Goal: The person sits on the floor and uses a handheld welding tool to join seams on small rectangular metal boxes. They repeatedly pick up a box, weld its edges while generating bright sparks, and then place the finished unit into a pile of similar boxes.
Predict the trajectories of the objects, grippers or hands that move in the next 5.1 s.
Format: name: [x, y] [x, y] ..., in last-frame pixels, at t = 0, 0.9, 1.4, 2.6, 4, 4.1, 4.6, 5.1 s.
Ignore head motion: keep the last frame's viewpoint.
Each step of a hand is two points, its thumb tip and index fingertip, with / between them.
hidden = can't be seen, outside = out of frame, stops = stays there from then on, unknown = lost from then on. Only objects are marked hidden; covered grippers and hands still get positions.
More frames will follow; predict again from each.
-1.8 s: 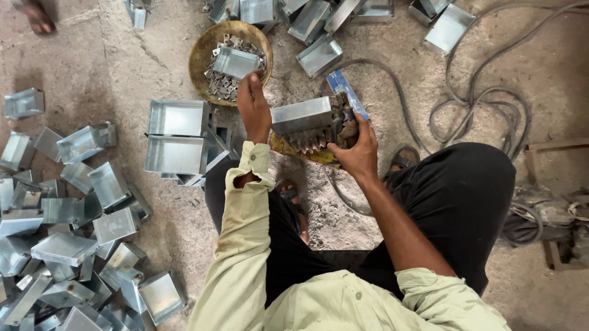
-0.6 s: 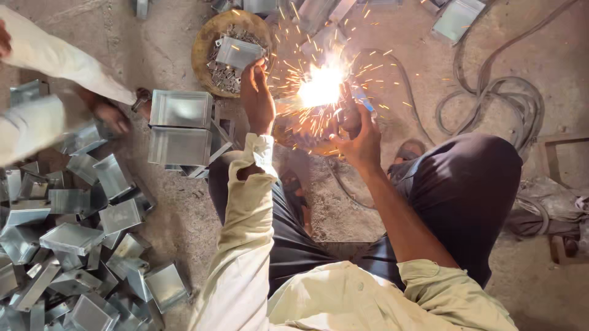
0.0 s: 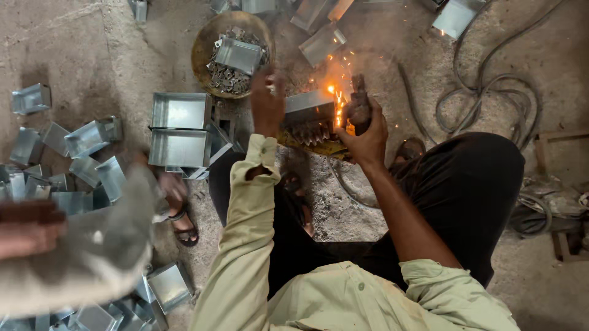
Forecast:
welding electrode holder with blue card shield: [360, 105] [349, 119] [347, 121] [356, 114] stops
left hand: [281, 77]/[272, 66] [301, 101]/[301, 105] [300, 102]/[301, 105] [295, 102]/[302, 104] [297, 95]/[296, 80] [281, 92]/[281, 78] [257, 81]/[255, 73] [259, 82]/[256, 73]
right hand: [338, 127]/[368, 96] [334, 138]/[360, 112] [334, 141]/[358, 114] [338, 132]/[361, 113] [337, 134]/[362, 104] stops

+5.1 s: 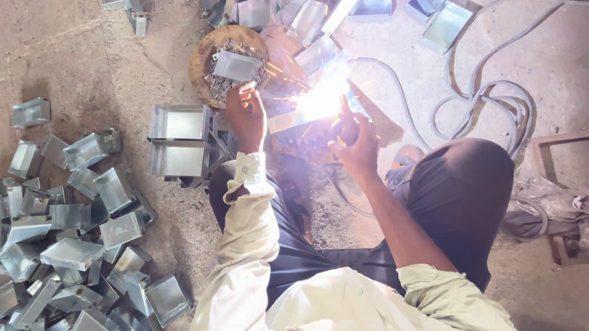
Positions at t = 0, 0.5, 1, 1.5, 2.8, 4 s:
rectangular galvanized metal box: [299, 120] [299, 120] [306, 120] [299, 99] [300, 106] [297, 106]
left hand: [254, 93]/[251, 84] [253, 91]/[243, 80] [306, 129]/[305, 108] [291, 103]/[290, 99] [298, 107]/[300, 110] [284, 107]/[292, 109]
right hand: [331, 142]/[352, 115] [335, 136]/[362, 111] [337, 139]/[366, 112] [335, 140]/[363, 113] [332, 143]/[355, 112] [331, 139]/[357, 111]

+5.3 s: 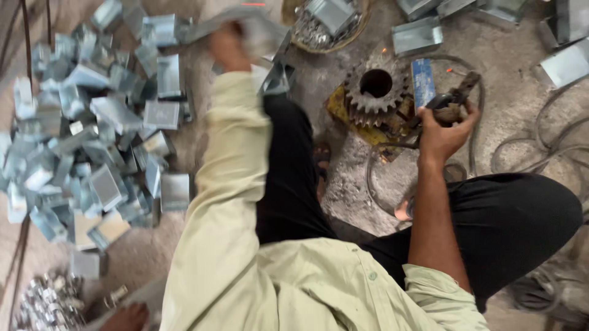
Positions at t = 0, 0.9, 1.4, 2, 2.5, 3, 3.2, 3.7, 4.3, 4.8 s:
welding electrode holder with blue card shield: [453, 103] [482, 64] [462, 88] [438, 63] [443, 92] [430, 84] [432, 85] [436, 89] [428, 82] [426, 83]
rectangular galvanized metal box: hidden [254, 46] [264, 26] [360, 43] [372, 64] [385, 52] [396, 51] [406, 42] stops
left hand: [223, 19]/[229, 22] [257, 63]/[261, 53] [264, 51]/[261, 23] [352, 61]/[364, 30] [364, 72]/[387, 55] [380, 69]/[396, 40] [388, 54]/[398, 19] [369, 8]/outside [359, 4]/outside [359, 5]/outside
right hand: [423, 107]/[466, 99] [452, 72]/[500, 62] [432, 94]/[478, 82] [413, 77]/[458, 57] [414, 98]/[461, 92] [403, 99]/[450, 77] [403, 100]/[449, 75] [404, 99]/[448, 77] [399, 95]/[443, 75] [398, 97]/[441, 76]

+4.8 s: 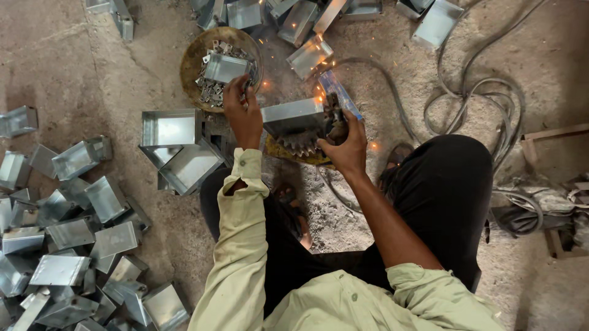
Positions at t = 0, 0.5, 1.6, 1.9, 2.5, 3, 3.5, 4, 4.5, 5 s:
rectangular galvanized metal box: [294, 117] [294, 117] [280, 95] [282, 109] [284, 110] [284, 108] [285, 108] [283, 108] [287, 107] [301, 121]
left hand: [250, 89]/[247, 76] [249, 86]/[244, 74] [282, 102]/[276, 102] [285, 109]/[284, 109] [285, 112]/[285, 112] [277, 120]/[279, 117] [268, 122]/[274, 120] [280, 106]/[286, 106] [291, 122]/[296, 113] [290, 109]/[295, 94]

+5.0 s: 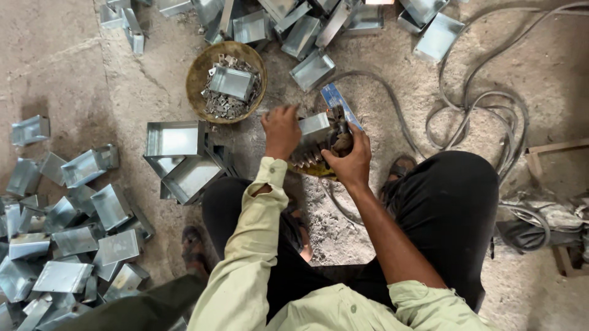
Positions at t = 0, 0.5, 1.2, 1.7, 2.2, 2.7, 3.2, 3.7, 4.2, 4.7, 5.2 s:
welding electrode holder with blue card shield: [341, 134] [340, 134] [342, 135] [343, 137] [346, 132] [342, 136] [343, 131] [337, 136] [333, 140] stops
rectangular galvanized metal box: [305, 131] [302, 133] [302, 133] [302, 133] [302, 133] [302, 133] [296, 101] [287, 120] stops
left hand: [294, 119]/[299, 105] [269, 101]/[264, 89] [266, 100]/[267, 91] [268, 101]/[269, 91] [266, 101]/[268, 90] [283, 109]/[278, 98] [300, 119]/[285, 106] [284, 121]/[280, 118] [284, 121]/[285, 124] [276, 128]/[283, 127] [274, 126]/[282, 127]
right hand: [324, 151]/[350, 123] [325, 152]/[349, 125] [327, 150]/[348, 127] [327, 147]/[348, 125] [328, 149]/[352, 124] [325, 151]/[349, 127] [325, 147]/[355, 123] [321, 152]/[346, 124] [317, 157]/[338, 126] stops

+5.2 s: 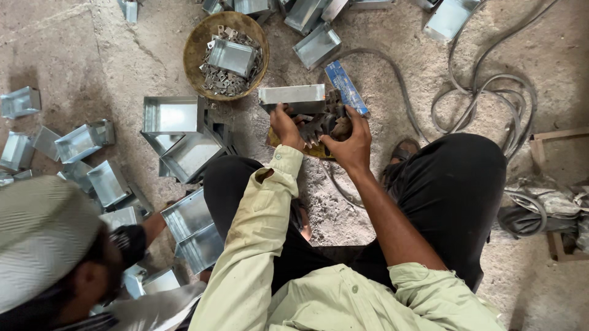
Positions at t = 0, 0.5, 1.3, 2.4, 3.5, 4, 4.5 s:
welding electrode holder with blue card shield: [339, 121] [348, 112] [339, 123] [350, 111] [346, 109] [354, 121] [358, 104]
rectangular galvanized metal box: [202, 248] [202, 248] [202, 248] [202, 248] [210, 248] [192, 260] [267, 109]
left hand: [278, 105]/[286, 106] [286, 101]/[288, 103] [275, 102]/[282, 107] [292, 103]/[298, 108] [240, 245]/[226, 234] [189, 247]/[179, 246] [283, 115]/[288, 84]
right hand: [323, 137]/[348, 106] [338, 131]/[358, 107] [323, 135]/[345, 109] [330, 126]/[358, 101] [331, 119]/[357, 100] [357, 106]/[351, 113] [339, 114]/[361, 98]

